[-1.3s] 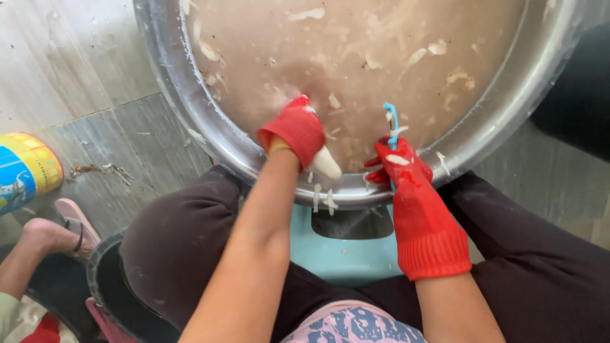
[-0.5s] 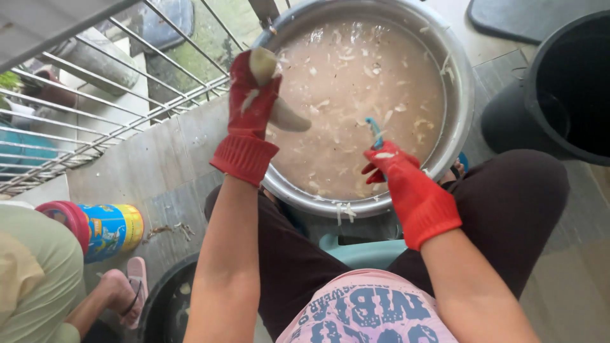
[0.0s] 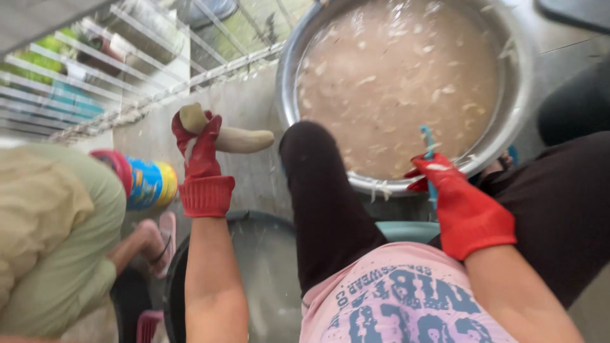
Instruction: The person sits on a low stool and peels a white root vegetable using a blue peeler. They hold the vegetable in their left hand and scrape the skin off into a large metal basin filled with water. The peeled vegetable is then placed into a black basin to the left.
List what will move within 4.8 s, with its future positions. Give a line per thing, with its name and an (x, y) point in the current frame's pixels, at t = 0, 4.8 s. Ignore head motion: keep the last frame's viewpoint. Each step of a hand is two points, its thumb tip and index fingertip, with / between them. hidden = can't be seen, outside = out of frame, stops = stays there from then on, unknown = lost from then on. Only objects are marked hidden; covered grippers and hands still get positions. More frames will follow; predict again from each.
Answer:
blue peeler: (429, 152) (483, 95)
left hand: (224, 111)/(189, 108) (373, 38)/(366, 64)
right hand: (406, 164)/(406, 163) (487, 94)/(476, 98)

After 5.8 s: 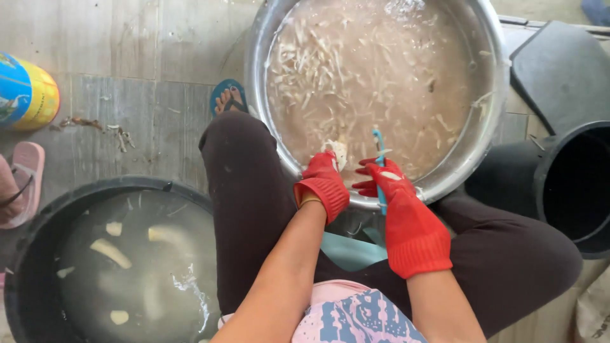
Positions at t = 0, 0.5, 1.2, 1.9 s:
blue peeler: (380, 160) (380, 161) (393, 135) (365, 149)
brown-speckled white root: (335, 152) (344, 173) (367, 146) (350, 171)
left hand: (349, 178)/(332, 159) (333, 185)/(332, 157) (367, 142)/(365, 159) (344, 190)/(354, 178)
right hand: (364, 166)/(361, 161) (362, 159)/(365, 161) (373, 146)/(388, 143) (365, 169)/(365, 177)

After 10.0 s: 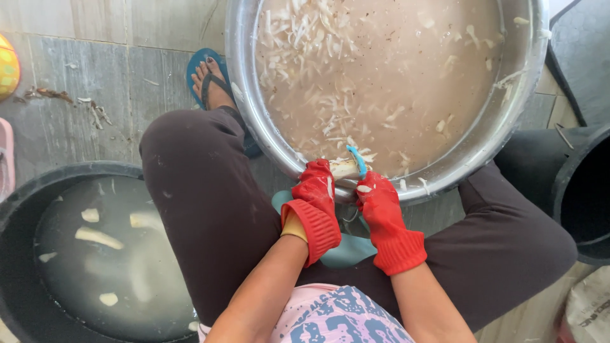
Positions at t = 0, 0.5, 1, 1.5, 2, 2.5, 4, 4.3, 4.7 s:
blue peeler: (359, 162) (335, 166) (382, 148) (350, 158) (346, 155) (341, 161) (360, 154) (353, 158) (359, 153)
brown-speckled white root: hidden hidden (344, 164) (330, 165) (335, 161) (336, 168) (340, 165) (335, 163) (338, 161)
right hand: (353, 185)/(349, 194) (340, 188)/(335, 196) (360, 146)/(360, 152) (344, 181)/(341, 188) (341, 181)/(339, 186) (337, 185)/(338, 188) (356, 181)/(361, 190) (343, 178)/(343, 194) (353, 173)/(354, 187)

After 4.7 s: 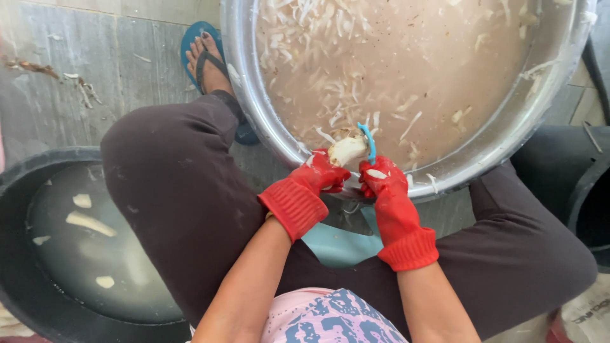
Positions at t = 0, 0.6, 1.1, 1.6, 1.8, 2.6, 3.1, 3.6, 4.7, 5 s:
blue peeler: (369, 143) (354, 150) (410, 141) (361, 145) (348, 156) (352, 153) (372, 148) (362, 137) (361, 144) (355, 144)
brown-speckled white root: (345, 152) (346, 150) (362, 160) (340, 155) (345, 150) (351, 158) (358, 162) (345, 150) (339, 166) (337, 168)
left hand: (350, 176)/(343, 168) (352, 170)/(341, 154) (368, 186)/(352, 162) (353, 170)/(346, 165) (354, 166)/(344, 161) (349, 175)/(341, 168) (356, 178)/(346, 168) (358, 159)/(350, 155) (358, 163)/(350, 152) (359, 164)/(355, 156)
right hand: (361, 165)/(361, 179) (352, 168)/(350, 177) (391, 135)/(383, 139) (366, 167)/(360, 170) (353, 172)/(351, 181) (351, 177)/(355, 181) (369, 177)/(369, 186) (357, 160)/(357, 163) (351, 164)/(352, 165) (345, 161)/(353, 157)

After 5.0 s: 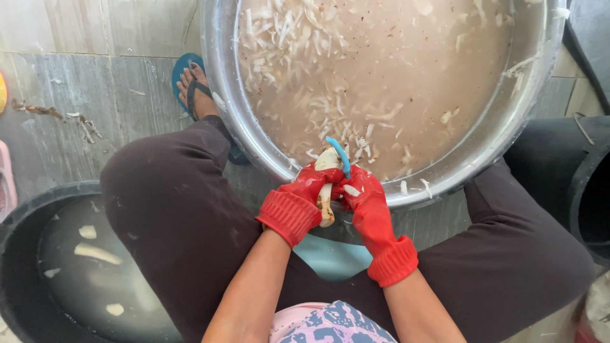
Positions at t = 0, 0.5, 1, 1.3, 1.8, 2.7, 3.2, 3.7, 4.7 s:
blue peeler: (341, 156) (341, 154) (349, 154) (378, 149) (340, 155) (360, 148) (376, 148) (346, 148) (349, 157)
brown-speckled white root: (326, 181) (327, 182) (331, 183) (339, 185) (328, 178) (343, 163) (350, 160) (340, 158) (348, 163)
left hand: (346, 176)/(344, 167) (354, 169)/(347, 170) (346, 193)/(346, 171) (356, 176)/(354, 174) (357, 167)/(351, 172) (351, 184)/(336, 151) (349, 170)/(338, 148) (341, 161)/(335, 162) (352, 173)/(347, 151)
right hand: (332, 174)/(341, 169) (334, 180)/(336, 176) (341, 177)/(340, 176) (364, 169)/(363, 182) (337, 183)/(341, 168) (372, 179)/(364, 181) (367, 168)/(368, 182) (351, 180)/(352, 180) (361, 175)/(361, 173)

